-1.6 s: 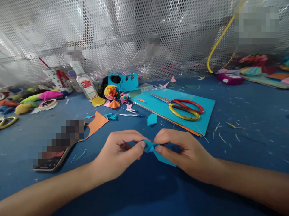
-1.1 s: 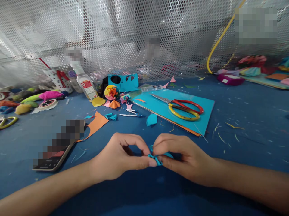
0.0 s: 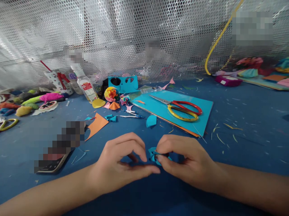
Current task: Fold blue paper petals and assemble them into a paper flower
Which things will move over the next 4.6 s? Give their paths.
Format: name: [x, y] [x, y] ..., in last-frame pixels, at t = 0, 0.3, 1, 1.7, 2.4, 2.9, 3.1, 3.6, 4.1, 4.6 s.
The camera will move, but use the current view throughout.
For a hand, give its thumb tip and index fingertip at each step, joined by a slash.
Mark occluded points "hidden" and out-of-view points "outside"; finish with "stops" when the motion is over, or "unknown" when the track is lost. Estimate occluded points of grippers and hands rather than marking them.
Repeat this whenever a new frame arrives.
pleated blue paper petal: [154, 155] [153, 148] [149, 151] [150, 140] [150, 146] [152, 147] [152, 150] [149, 154] [150, 153] [151, 147]
left hand: [155, 169]/[146, 163] [149, 155]/[154, 152] [151, 157]/[148, 158] [148, 145]/[143, 135] [151, 155]/[149, 143] [146, 151]/[149, 145] [149, 157]/[151, 150] [145, 154]/[148, 154] [147, 155]/[150, 154] [150, 154]/[148, 155]
right hand: [158, 156]/[159, 162] [158, 151]/[161, 156] [156, 156]/[152, 161] [151, 148]/[147, 139] [153, 147]/[153, 151] [157, 148]/[154, 153] [158, 149]/[152, 153] [153, 155]/[150, 156] [154, 152]/[152, 155] [156, 149]/[156, 153]

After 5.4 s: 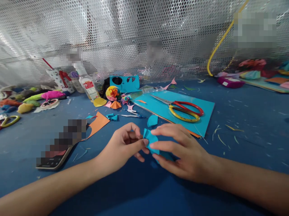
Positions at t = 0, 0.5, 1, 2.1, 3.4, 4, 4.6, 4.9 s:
pleated blue paper petal: [150, 140] [154, 160] [145, 164] [145, 164] [147, 148] [152, 145] [152, 149] [149, 148]
left hand: [151, 140]/[140, 137] [153, 157]/[153, 157] [142, 156]/[148, 159] [142, 158]/[143, 158] [143, 144]/[146, 146] [149, 146]/[153, 144] [149, 150]/[153, 151] [149, 144]/[152, 144]
right hand: [160, 151]/[153, 149] [157, 152]/[156, 152] [152, 156]/[147, 158] [155, 158]/[155, 164] [152, 147]/[150, 145] [156, 149]/[151, 145] [157, 152]/[152, 152] [154, 151]/[149, 149]

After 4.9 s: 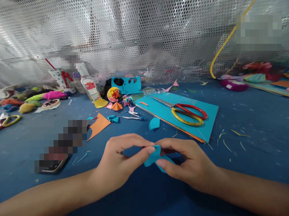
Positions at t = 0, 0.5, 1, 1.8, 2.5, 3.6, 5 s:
pleated blue paper petal: [153, 155] [158, 157] [160, 162] [155, 153] [155, 153] [153, 156] [155, 147]
left hand: [153, 151]/[156, 151] [157, 157]/[162, 158] [161, 165]/[160, 164] [158, 154]/[155, 154] [157, 160]/[155, 160] [157, 159]/[153, 158] [150, 144]/[153, 140]
right hand: [158, 158]/[153, 156] [164, 163]/[166, 170] [165, 166]/[162, 173] [160, 156]/[159, 159] [157, 155]/[157, 159] [159, 157]/[160, 158] [158, 151]/[155, 141]

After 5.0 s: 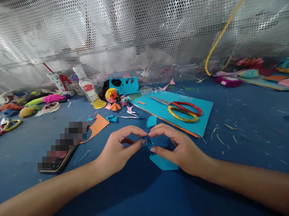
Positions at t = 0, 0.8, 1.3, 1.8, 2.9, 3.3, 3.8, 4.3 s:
pleated blue paper petal: [149, 142] [115, 120] [125, 122] stops
blue paper half-circle: [164, 163] [164, 163] [164, 163] [152, 152] [147, 152] [148, 151] [148, 156] [147, 162]
blue paper quarter-circle: [152, 122] [152, 122] [151, 124] [148, 133] [148, 130] stops
left hand: [144, 140]/[146, 136] [117, 119]/[122, 117] [152, 163]/[160, 145] [153, 163]/[156, 154] [144, 157]/[147, 158] [138, 153]/[144, 156] [136, 144]/[138, 145] [144, 152]/[148, 153]
right hand: [152, 147]/[149, 137] [153, 146]/[147, 140] [154, 130]/[148, 121] [154, 133]/[146, 132] [151, 155]/[151, 158] [151, 152]/[147, 152] [151, 153]/[145, 145] [150, 150]/[144, 145]

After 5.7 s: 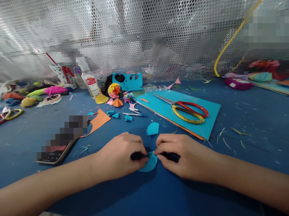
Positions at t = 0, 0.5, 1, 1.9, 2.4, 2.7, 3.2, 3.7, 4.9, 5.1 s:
blue paper half-circle: [149, 163] [147, 155] [148, 156] [146, 160] [146, 164] [147, 162] [147, 152] [142, 156] [148, 164] [149, 165]
left hand: [146, 157]/[146, 158] [145, 148]/[146, 150] [149, 148]/[152, 150] [147, 153]/[149, 154] [146, 154]/[145, 157] [146, 151]/[145, 155] [148, 145]/[148, 144] [146, 148]/[150, 150] [148, 150]/[152, 152] [150, 152]/[153, 153]
right hand: [160, 154]/[154, 158] [155, 147]/[150, 146] [156, 147]/[152, 147] [155, 151]/[151, 154] [155, 152]/[149, 153] [156, 149]/[150, 151] [154, 146]/[153, 149] [152, 150]/[151, 155] [155, 153]/[156, 158] [155, 153]/[156, 158]

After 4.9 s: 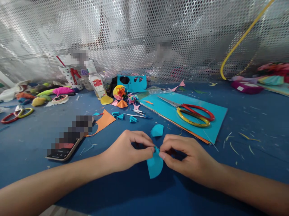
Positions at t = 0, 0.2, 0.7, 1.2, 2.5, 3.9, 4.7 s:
blue paper half-circle: [155, 164] [155, 164] [155, 165] [155, 158] [156, 153] [154, 151] [151, 159]
left hand: [155, 150]/[159, 153] [156, 152]/[159, 153] [158, 157]/[157, 154] [156, 152]/[157, 146] [156, 149]/[156, 141] [153, 142]/[153, 144] [153, 156]/[152, 152]
right hand: [162, 153]/[162, 158] [162, 153]/[162, 158] [159, 152]/[161, 158] [160, 150]/[161, 154] [161, 145]/[161, 151] [163, 144]/[163, 149] [157, 152]/[151, 149]

